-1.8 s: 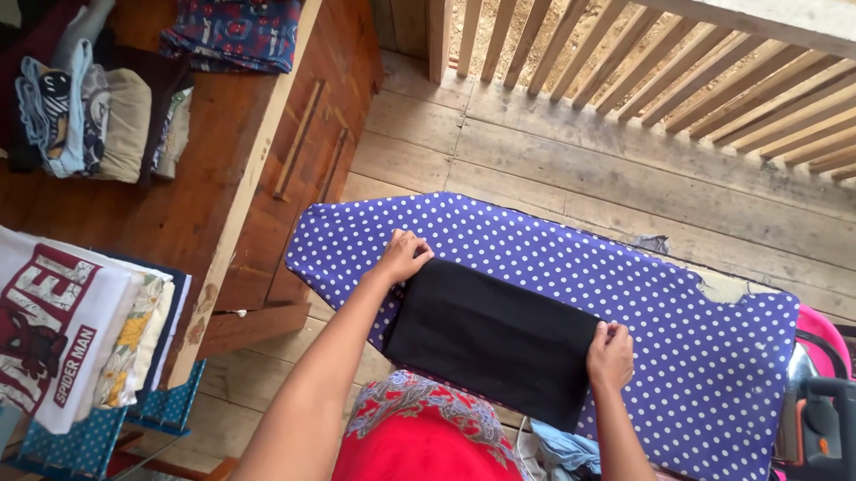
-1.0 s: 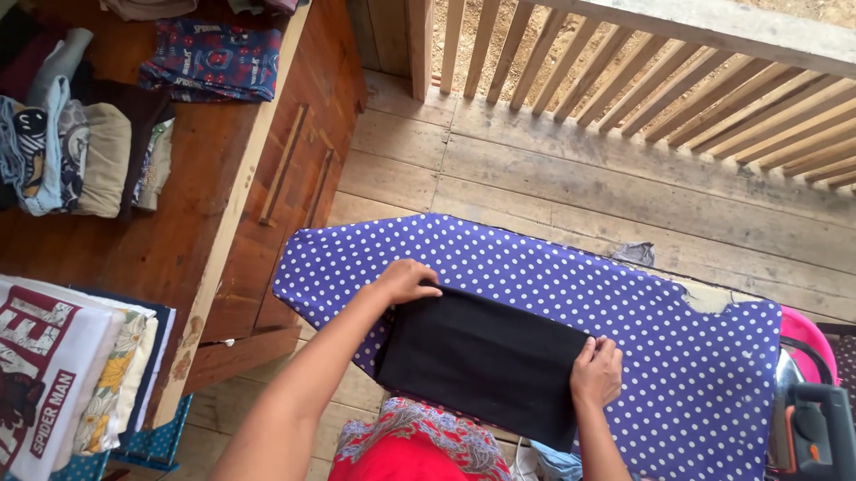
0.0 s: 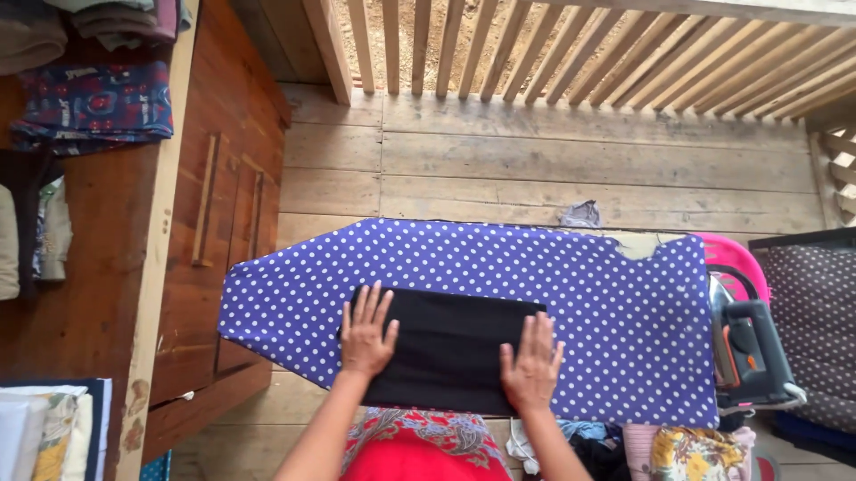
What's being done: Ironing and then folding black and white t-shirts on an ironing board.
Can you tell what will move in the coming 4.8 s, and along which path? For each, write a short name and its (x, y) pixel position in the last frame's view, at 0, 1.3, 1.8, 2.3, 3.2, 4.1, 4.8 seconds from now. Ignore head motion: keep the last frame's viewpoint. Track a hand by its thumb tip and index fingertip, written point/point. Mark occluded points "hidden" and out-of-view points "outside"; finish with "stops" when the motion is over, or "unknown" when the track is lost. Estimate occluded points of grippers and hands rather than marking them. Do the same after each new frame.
black t-shirt with white lettering: (448, 350) (476, 329) (479, 335) (317, 323) outside outside outside
left hand: (399, 320)/(393, 288) (330, 312)/(392, 312) (407, 320)/(397, 310) (174, 441)/(178, 417) outside outside outside
right hand: (502, 344)/(530, 314) (613, 388)/(602, 359) (558, 346)/(557, 332) (392, 249)/(395, 234) outside outside outside

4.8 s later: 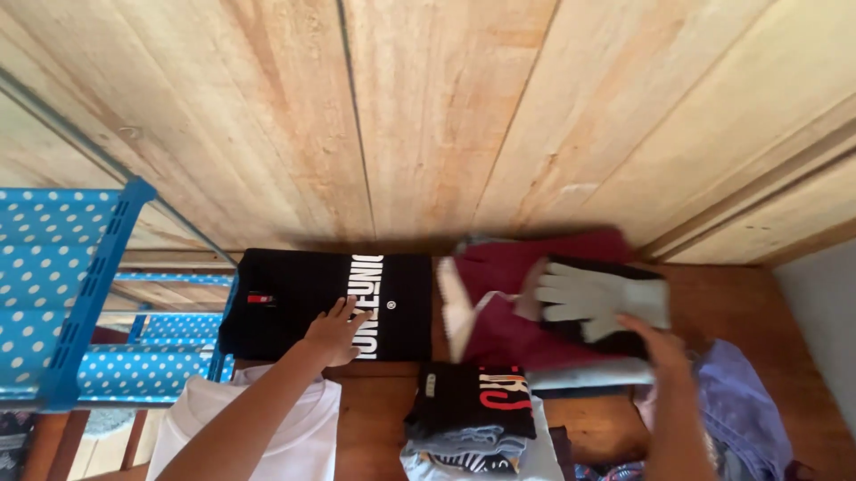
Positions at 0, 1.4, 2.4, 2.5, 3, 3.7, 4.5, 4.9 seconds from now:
black t-shirt with white lettering: (332, 305) (350, 325) (390, 365) (390, 365) (390, 365) hidden hidden hidden
white Marvel Spider-Man t-shirt: (261, 434) (261, 434) outside outside hidden hidden hidden hidden
maroon clothes stack topped with grey gloves: (555, 307) (639, 307) stops
left hand: (359, 351)/(372, 309) (304, 374)/(281, 332) outside outside outside outside outside outside
right hand: (621, 320)/(642, 326) (389, 375)/(400, 335) outside outside outside outside outside unknown

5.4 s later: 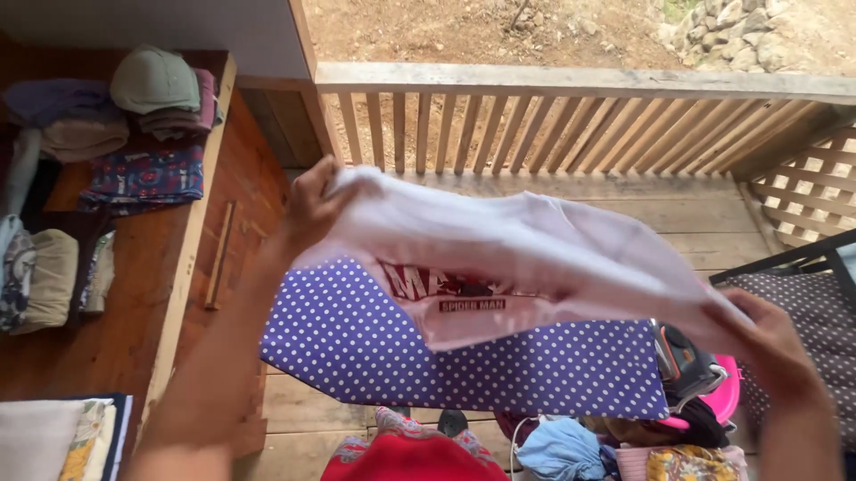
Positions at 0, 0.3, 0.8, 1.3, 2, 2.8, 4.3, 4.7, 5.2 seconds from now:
white Marvel Spider-Man t-shirt: (502, 267) (446, 405) (441, 336) (431, 327) (413, 325) (422, 321) (444, 324) (439, 323) (431, 327)
left hand: (353, 189)/(346, 195) (173, 448)/(198, 427) (361, 275)/(346, 235) (331, 335)/(329, 304) (510, 349)/(514, 322) (519, 354)/(549, 326) (568, 403)/(584, 367) (537, 388)/(557, 366) (527, 406)/(558, 382)

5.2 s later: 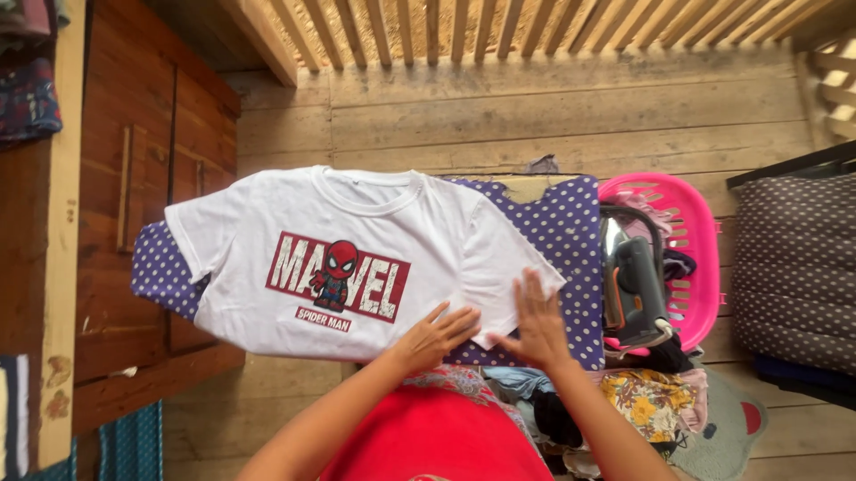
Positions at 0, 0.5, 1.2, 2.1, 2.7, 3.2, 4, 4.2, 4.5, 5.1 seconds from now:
clothes iron: (634, 283) (658, 286) (493, 257) (522, 283) (523, 277) (518, 278) (616, 277) stops
left hand: (444, 349)/(477, 324) (450, 352)/(476, 332) (437, 338)/(450, 313) (410, 303)/(428, 272) stops
right hand: (491, 334)/(523, 274) (646, 274)/(659, 287) (486, 240)/(494, 251) (517, 267)/(535, 266) (520, 279)/(548, 264) (519, 279)/(537, 261) (601, 285)/(638, 268) (603, 271)/(644, 277) (600, 286)/(643, 263) (602, 270)/(640, 274)

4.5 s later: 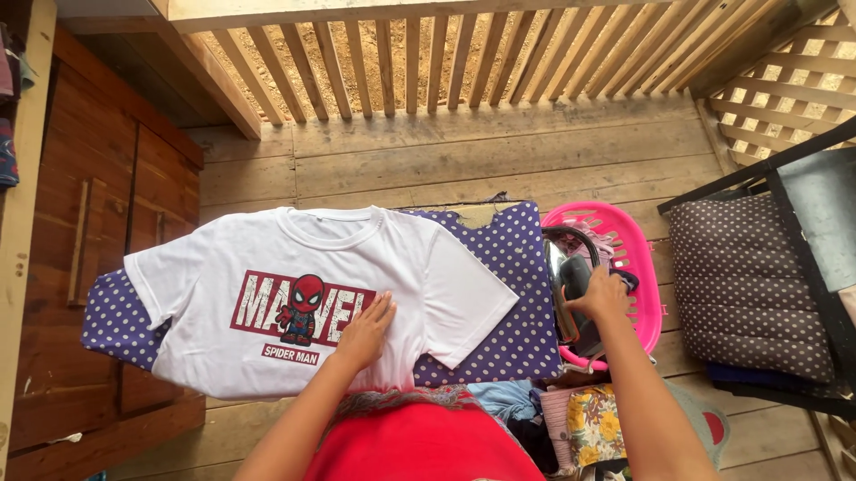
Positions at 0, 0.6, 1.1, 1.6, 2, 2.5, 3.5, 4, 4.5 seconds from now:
clothes iron: (575, 291) (573, 293) (578, 299) (578, 302) (586, 301) (494, 349) (471, 357) (473, 320) (438, 311)
left hand: (378, 332)/(393, 302) (380, 334)/(394, 302) (381, 333)/(396, 302) (379, 332)/(396, 302) (402, 344)/(396, 299) (413, 356)/(403, 300) (402, 359)/(408, 305) (401, 336)/(403, 290) (399, 348)/(395, 278)
right hand: (561, 303)/(596, 278) (560, 287)/(595, 288) (565, 308)/(595, 290) (563, 305)/(595, 288) (570, 281)/(596, 281) (482, 354)/(503, 346) (468, 381)/(483, 362) (470, 307)/(476, 317) (430, 297)/(444, 295)

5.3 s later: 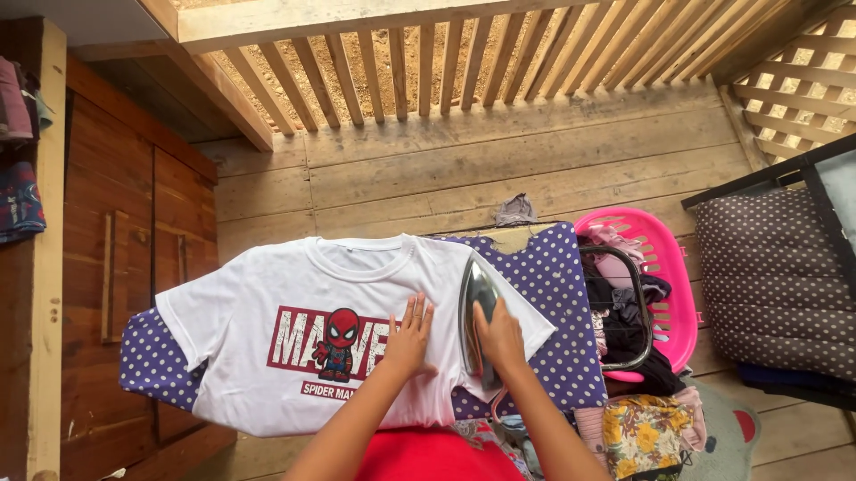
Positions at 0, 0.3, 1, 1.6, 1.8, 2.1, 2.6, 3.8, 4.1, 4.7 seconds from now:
clothes iron: (483, 325) (507, 310) (506, 313) (491, 358) (492, 353) (497, 362) (481, 362) (567, 336) (618, 320) (621, 311)
left hand: (435, 376)/(428, 303) (434, 377)/(427, 302) (435, 377)/(428, 302) (433, 378)/(426, 304) (446, 382)/(421, 307) (442, 383)/(422, 307) (441, 384)/(421, 307) (441, 383)/(422, 308) (399, 373)/(381, 330) (380, 405)/(369, 380)
right hand: (476, 299)/(491, 299) (500, 296)/(518, 295) (495, 301)/(509, 293) (485, 348)/(503, 349) (492, 340)/(513, 340) (495, 350)/(517, 354) (481, 353)/(502, 356) (572, 328)/(583, 320) (621, 297)/(647, 300) (538, 324)/(552, 318)

